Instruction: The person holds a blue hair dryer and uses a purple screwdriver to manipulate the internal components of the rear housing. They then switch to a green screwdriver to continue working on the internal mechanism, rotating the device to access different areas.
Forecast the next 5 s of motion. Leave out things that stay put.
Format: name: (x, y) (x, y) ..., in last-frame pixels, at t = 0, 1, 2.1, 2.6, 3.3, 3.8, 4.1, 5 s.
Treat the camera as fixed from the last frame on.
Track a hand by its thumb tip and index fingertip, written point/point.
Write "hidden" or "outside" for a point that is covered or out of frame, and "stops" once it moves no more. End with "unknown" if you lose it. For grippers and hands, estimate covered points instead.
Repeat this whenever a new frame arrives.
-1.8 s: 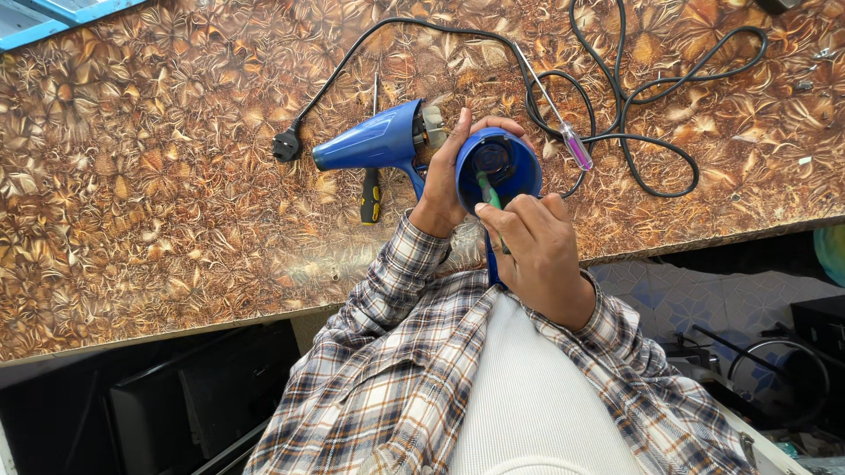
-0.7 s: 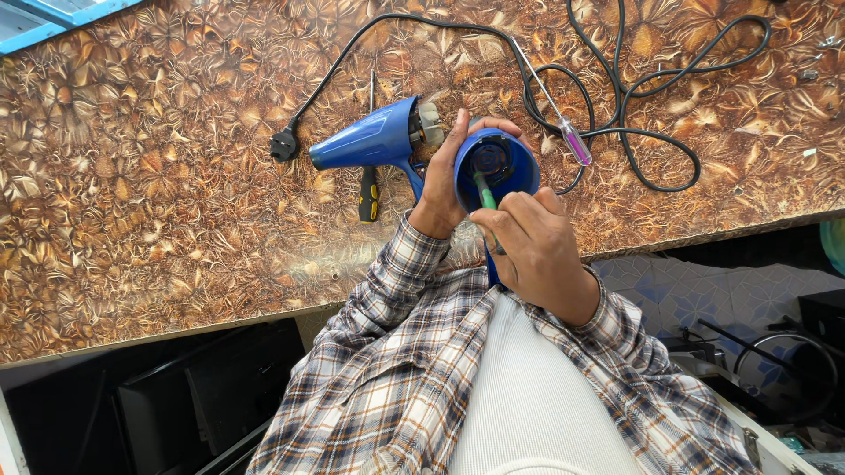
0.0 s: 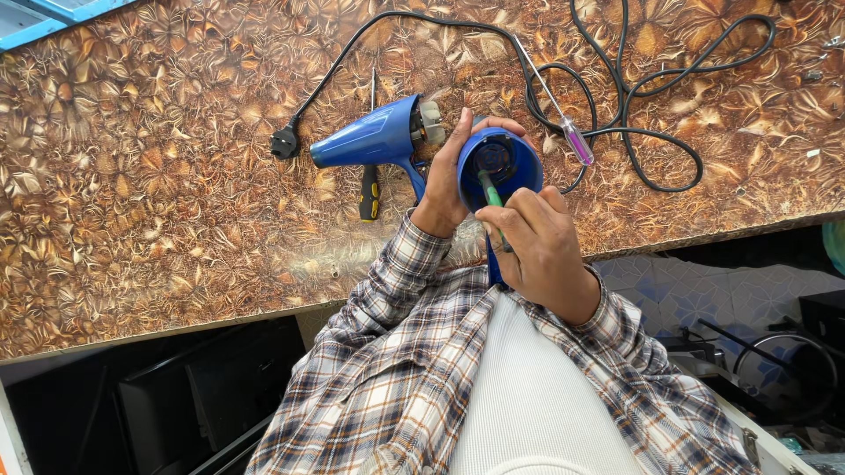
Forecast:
blue hair dryer rear housing: (499, 177) (505, 186) (507, 186) stops
green screwdriver: (491, 197) (536, 183) (537, 189) (533, 189) (535, 189) (543, 191) (540, 192) (546, 209)
right hand: (485, 223)/(475, 214) (542, 192)/(531, 185) (537, 207)/(530, 197) (532, 209)/(526, 199) (537, 209)/(527, 199) (546, 211)/(535, 200) (538, 217)/(527, 204) (564, 221)/(551, 216)

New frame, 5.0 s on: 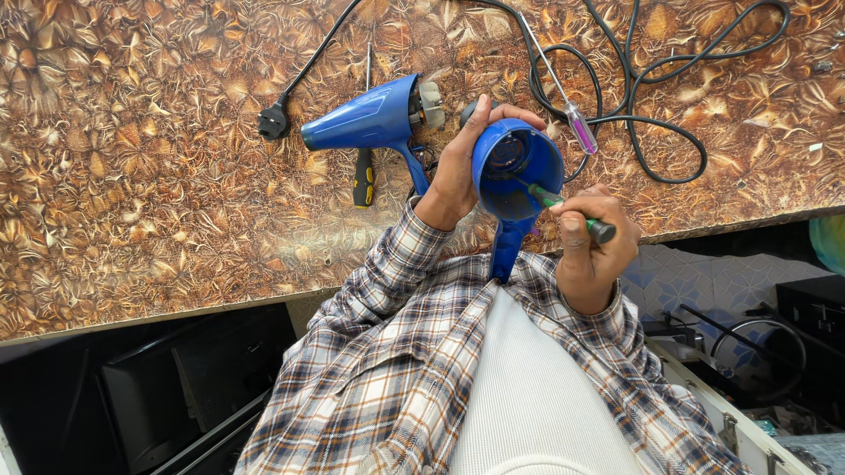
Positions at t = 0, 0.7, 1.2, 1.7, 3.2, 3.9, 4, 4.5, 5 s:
green screwdriver: (553, 203) (529, 213) (551, 213) (549, 212) (519, 221) (532, 221) (530, 218) stops
right hand: (573, 218)/(557, 210) (529, 232)/(519, 228) (564, 230)/(549, 225) (551, 226)/(536, 223) (510, 246)/(502, 233) (524, 246)/(519, 234) (524, 244)/(516, 232) (526, 240)/(523, 232) (530, 236)/(523, 226)

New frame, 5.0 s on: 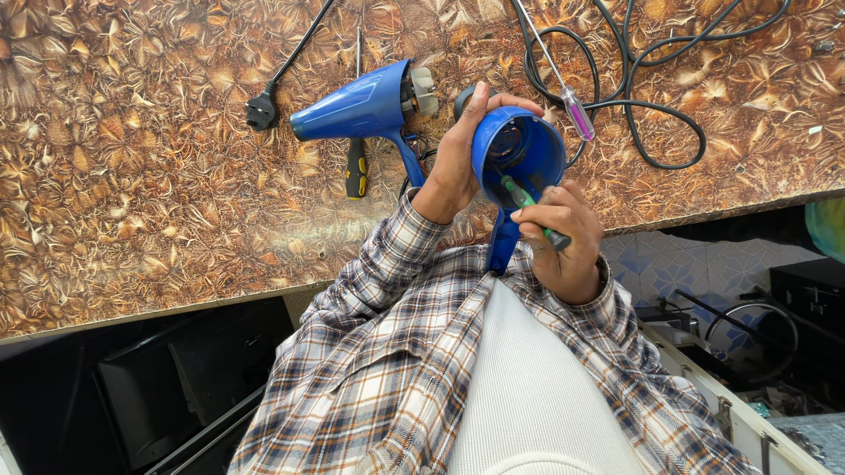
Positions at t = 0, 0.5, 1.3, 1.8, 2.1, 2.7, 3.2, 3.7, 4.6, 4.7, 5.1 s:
blue hair dryer rear housing: (518, 168) (520, 171) (522, 172) (521, 172) (520, 170) (522, 171) (522, 173) (521, 171) (459, 180) (447, 187) (446, 178)
green screwdriver: (524, 202) (524, 207) (531, 210) (518, 209) (542, 204) (554, 202) (552, 199) (552, 196) (469, 216) (455, 219) (462, 203)
left hand: (482, 84)/(537, 112) (487, 90)/(538, 118) (487, 90)/(542, 118) (488, 88)/(540, 118) (485, 87)/(540, 116) (488, 88)/(540, 117) (488, 90)/(541, 118) (486, 88)/(540, 117) (413, 109)/(465, 130) (399, 115)/(451, 136) (394, 107)/(448, 125)
right hand: (526, 226)/(519, 216) (525, 230)/(523, 222) (534, 232)/(527, 225) (514, 234)/(513, 229) (553, 225)/(542, 222) (575, 215)/(558, 213) (573, 211)/(555, 211) (574, 209)/(555, 207) (483, 224)/(476, 223) (466, 226)/(461, 226) (472, 207)/(467, 209)

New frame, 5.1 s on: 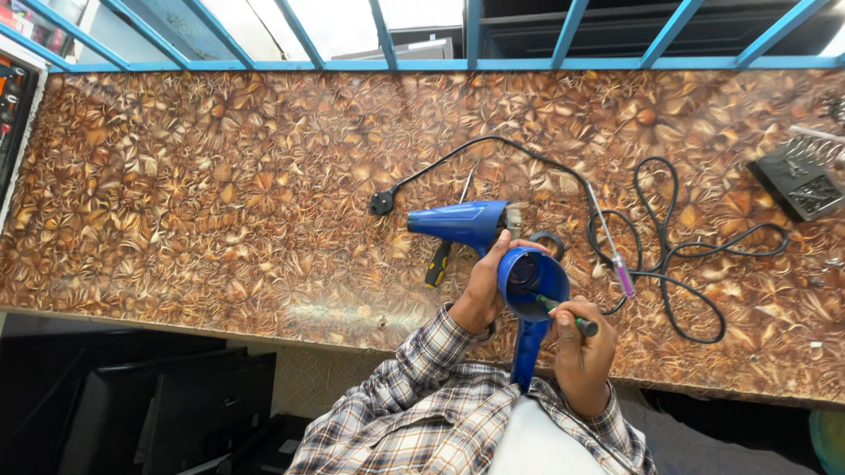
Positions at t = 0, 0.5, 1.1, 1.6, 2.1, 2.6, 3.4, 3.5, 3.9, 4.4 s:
blue hair dryer rear housing: (532, 290) (567, 276) (543, 276) (551, 275) (543, 272) (544, 274) (574, 275) (572, 277) (570, 281) (569, 269)
green screwdriver: (554, 309) (601, 286) (576, 286) (577, 286) (569, 287) (571, 293) (610, 300) stops
left hand: (508, 231)/(544, 253) (533, 221)/(574, 237) (508, 225)/(545, 231) (517, 224)/(553, 230) (509, 223)/(545, 229) (507, 224)/(544, 228) (537, 222)/(575, 226) (535, 223)/(571, 227) (534, 228)/(573, 232) (534, 214)/(575, 217)
right hand: (565, 313)/(554, 315) (608, 288)/(593, 293) (580, 283)/(569, 289) (580, 284)/(570, 290) (571, 286)/(561, 290) (574, 292)/(562, 295) (611, 300)/(599, 300) (608, 301)/(597, 301) (602, 304)/(598, 300) (601, 303)/(592, 297)

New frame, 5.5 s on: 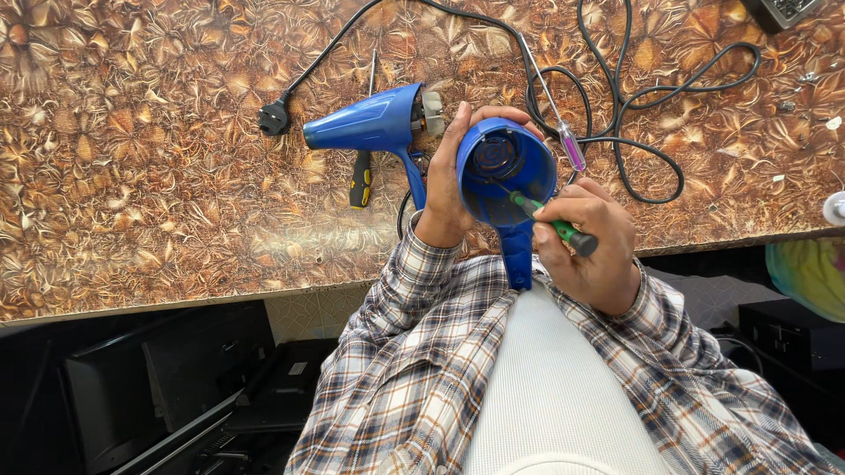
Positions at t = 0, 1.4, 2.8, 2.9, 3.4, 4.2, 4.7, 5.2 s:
blue hair dryer rear housing: (507, 181) (512, 179) (516, 182) (518, 183) (521, 184) (523, 186) (524, 186) (527, 192)
green screwdriver: (540, 212) (556, 195) (560, 193) (560, 194) (566, 197) (567, 201) (566, 200) (573, 198)
left hand: (464, 110)/(527, 116) (467, 113)/(522, 117) (471, 113)/(529, 119) (474, 114)/(531, 121) (478, 114)/(535, 123) (483, 116)/(540, 124) (484, 116)/(542, 125) (489, 121)/(545, 131)
right hand: (539, 225)/(537, 215) (569, 195)/(566, 191) (578, 186)/(570, 183) (577, 188)/(569, 186) (584, 196)/(578, 192) (582, 200)/(578, 196) (582, 199)/(576, 195) (596, 187)/(591, 186)

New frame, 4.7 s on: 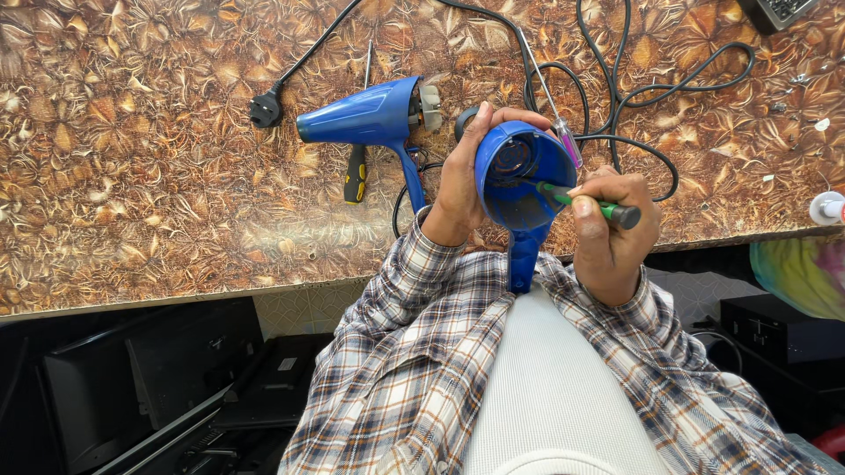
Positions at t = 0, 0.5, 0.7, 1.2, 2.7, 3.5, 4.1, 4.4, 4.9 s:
green screwdriver: (569, 199) (576, 197) (573, 207) (541, 222) (540, 228) (531, 226) (516, 219) (542, 223) (532, 225)
right hand: (586, 198)/(579, 194) (601, 186)/(594, 185) (591, 209)/(583, 204) (542, 244)/(534, 230) (538, 250)/(531, 235) (526, 253)/(522, 234) (519, 248)/(502, 230) (541, 247)/(530, 225) (530, 248)/(521, 232)

